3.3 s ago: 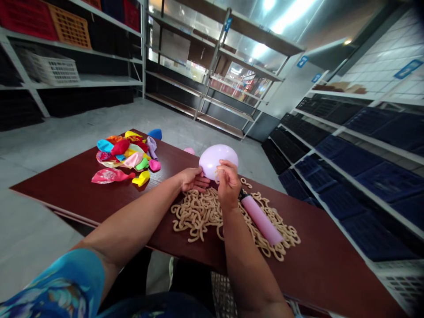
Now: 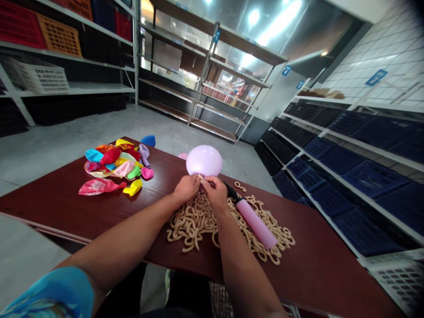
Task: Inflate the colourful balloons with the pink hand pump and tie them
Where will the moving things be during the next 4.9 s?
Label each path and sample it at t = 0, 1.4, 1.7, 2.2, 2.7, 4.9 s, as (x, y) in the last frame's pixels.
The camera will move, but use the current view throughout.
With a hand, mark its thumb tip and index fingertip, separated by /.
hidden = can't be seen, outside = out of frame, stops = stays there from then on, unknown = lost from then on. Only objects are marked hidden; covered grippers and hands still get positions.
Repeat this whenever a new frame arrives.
lilac balloon: (204, 162) (207, 160) (208, 159) (205, 158) (208, 162) (166, 159)
right hand: (204, 180)/(203, 180) (205, 180)/(203, 177) (205, 180)/(204, 180) (213, 179)/(212, 180) (221, 179)/(220, 179) (179, 156)/(173, 155)

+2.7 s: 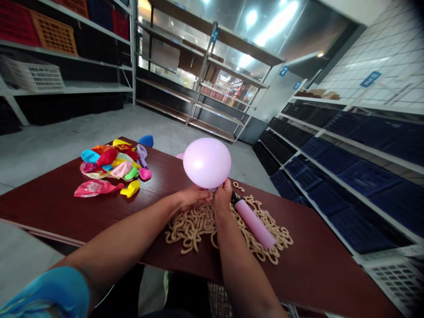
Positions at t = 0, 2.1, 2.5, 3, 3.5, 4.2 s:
lilac balloon: (207, 163) (165, 160) (169, 171) (169, 172) stops
pink hand pump: (253, 222) (253, 222) (253, 222) (246, 212) (218, 215) (207, 199)
left hand: (215, 193)/(209, 199) (180, 164)/(187, 164) (181, 165)/(187, 168) (187, 174)/(188, 168) (178, 166)/(180, 163) (183, 165)/(184, 165)
right hand: (220, 180)/(219, 179) (178, 157)/(172, 155) (195, 178)/(187, 178) (246, 223)/(253, 215) (226, 229)/(227, 210) (213, 211)/(216, 194)

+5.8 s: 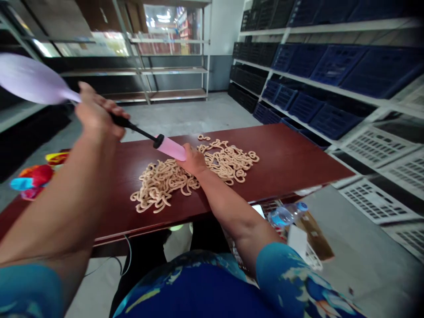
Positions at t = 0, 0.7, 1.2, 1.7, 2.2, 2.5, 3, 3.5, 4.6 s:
lilac balloon: hidden outside (71, 91) outside (64, 93) outside (12, 65) outside outside
pink hand pump: (171, 148) (158, 144) (163, 147) (157, 140) (166, 144) (165, 139) (169, 134) (171, 134) (164, 139)
right hand: (177, 158)/(181, 148) (177, 158)/(180, 147) (177, 160)/(181, 151) (178, 156)/(181, 147) (181, 156)/(184, 147) (183, 151)/(184, 141) (184, 150)/(185, 140) (184, 150)/(186, 139) (182, 153)/(183, 143)

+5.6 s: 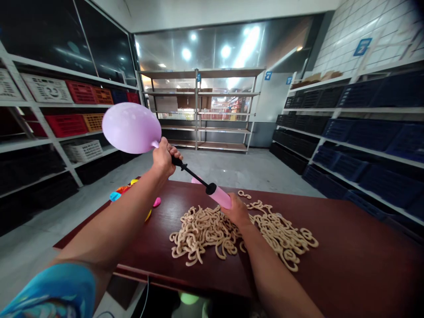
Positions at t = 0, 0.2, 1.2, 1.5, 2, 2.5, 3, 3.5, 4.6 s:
lilac balloon: (132, 128) (144, 148) (154, 143) (162, 162) (133, 129) (159, 162) (142, 135) (158, 147) (119, 136)
left hand: (166, 135)/(167, 150) (182, 148)/(183, 162) (185, 147)/(186, 161) (195, 159)/(196, 173) (174, 139)/(175, 153) (191, 160)/(193, 172) (180, 146)/(181, 159) (189, 153)/(191, 166) (173, 140)/(174, 154)

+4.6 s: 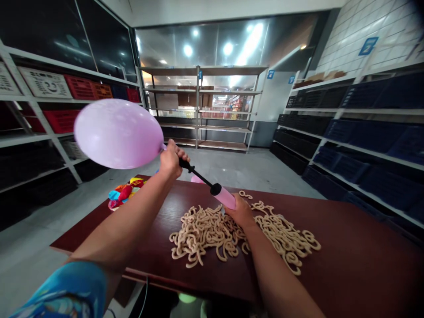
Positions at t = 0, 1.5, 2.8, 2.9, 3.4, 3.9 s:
lilac balloon: (119, 133) (168, 155) (159, 149) (126, 137) (166, 150) (113, 124)
left hand: (174, 138)/(176, 153) (198, 160)/(200, 173) (191, 152)/(193, 165) (180, 139)/(181, 154) (198, 159)/(200, 173) (177, 137)/(180, 152)

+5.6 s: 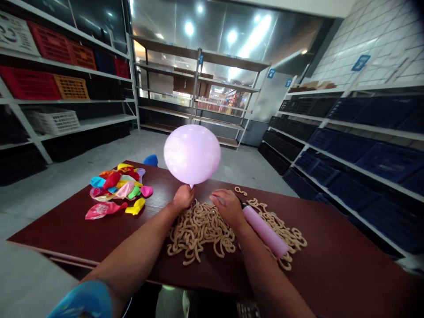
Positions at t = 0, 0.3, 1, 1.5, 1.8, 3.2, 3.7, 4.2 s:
lilac balloon: (192, 155) (183, 158) (228, 159) (198, 150) (189, 147) (210, 167) (212, 168) (207, 161)
small pale elastic band: hidden hidden hidden hidden (194, 204) (203, 188) (205, 186) hidden
left hand: (197, 186)/(192, 191) (199, 192)/(202, 191) (205, 191)/(206, 194) (186, 177)/(184, 182) (184, 176)/(184, 181) (202, 186)/(205, 192) (201, 185)/(202, 192) (199, 185)/(199, 192)
right hand: (213, 196)/(213, 194) (193, 191)/(193, 187) (205, 185)/(203, 183) (198, 204)/(199, 205) (199, 201)/(198, 201) (207, 185)/(208, 179) (211, 182)/(212, 177) (193, 167)/(184, 157)

